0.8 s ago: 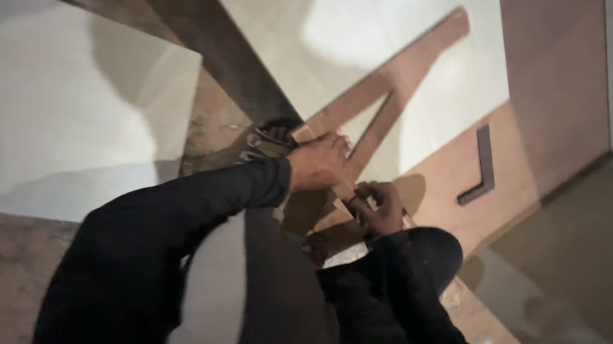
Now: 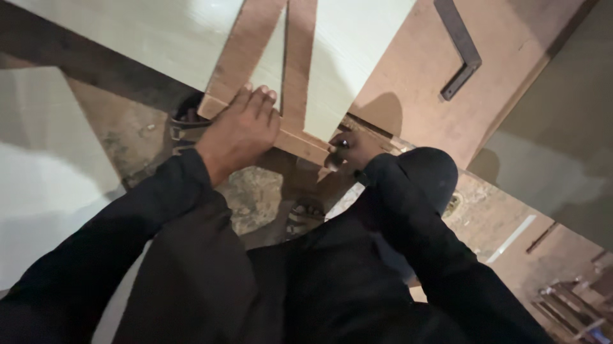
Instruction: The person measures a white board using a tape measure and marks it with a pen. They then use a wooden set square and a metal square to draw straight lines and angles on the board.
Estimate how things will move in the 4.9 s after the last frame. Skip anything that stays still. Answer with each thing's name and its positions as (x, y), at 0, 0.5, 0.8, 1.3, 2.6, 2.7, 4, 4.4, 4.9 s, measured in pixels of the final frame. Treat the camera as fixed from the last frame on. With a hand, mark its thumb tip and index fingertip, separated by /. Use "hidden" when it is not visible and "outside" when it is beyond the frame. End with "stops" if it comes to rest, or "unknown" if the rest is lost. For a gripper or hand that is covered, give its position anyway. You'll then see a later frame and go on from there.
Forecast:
wooden set square: (273, 43) (267, 54) (271, 58) (279, 54) (287, 48) (286, 48) (286, 44) stops
blue and white pen: hidden hidden hidden (270, 82) (346, 37) (345, 39) (345, 36) stops
left hand: (263, 128)/(266, 105) (265, 132)/(262, 113) (264, 136)/(261, 113) (268, 138)/(267, 128) (268, 139)/(265, 115) (268, 139)/(266, 113) (266, 139)/(265, 113) (269, 137)/(267, 112) (270, 133)/(268, 110)
right hand: (334, 151)/(333, 143) (343, 147)/(341, 143) (363, 129)/(357, 128) (260, 83)/(259, 83) (297, 69)/(333, 37) (294, 67)/(330, 36) (295, 63)/(329, 33) stops

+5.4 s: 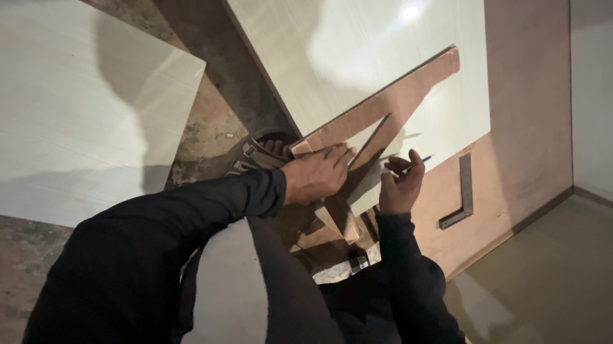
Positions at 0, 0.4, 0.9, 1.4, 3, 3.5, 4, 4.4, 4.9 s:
wooden set square: (370, 128) (374, 122) (374, 121) (364, 135) (359, 137) (367, 127) (372, 123) (377, 124) (377, 123)
blue and white pen: (416, 164) (349, 138) (325, 133) (402, 90) (428, 63) (381, 200) (365, 192) stops
left hand: (321, 181)/(345, 155) (326, 177)/(329, 166) (322, 185)/(325, 181) (314, 189)/(322, 168) (312, 190)/(329, 160) (313, 184)/(337, 151) (327, 174)/(345, 149) (334, 171)/(345, 151) (334, 173)/(343, 153)
right hand: (386, 166)/(409, 149) (351, 136)/(339, 126) (319, 133)/(317, 129) (397, 93)/(388, 94) (429, 63)/(428, 60) (345, 219)/(373, 194) (336, 216)/(352, 195) stops

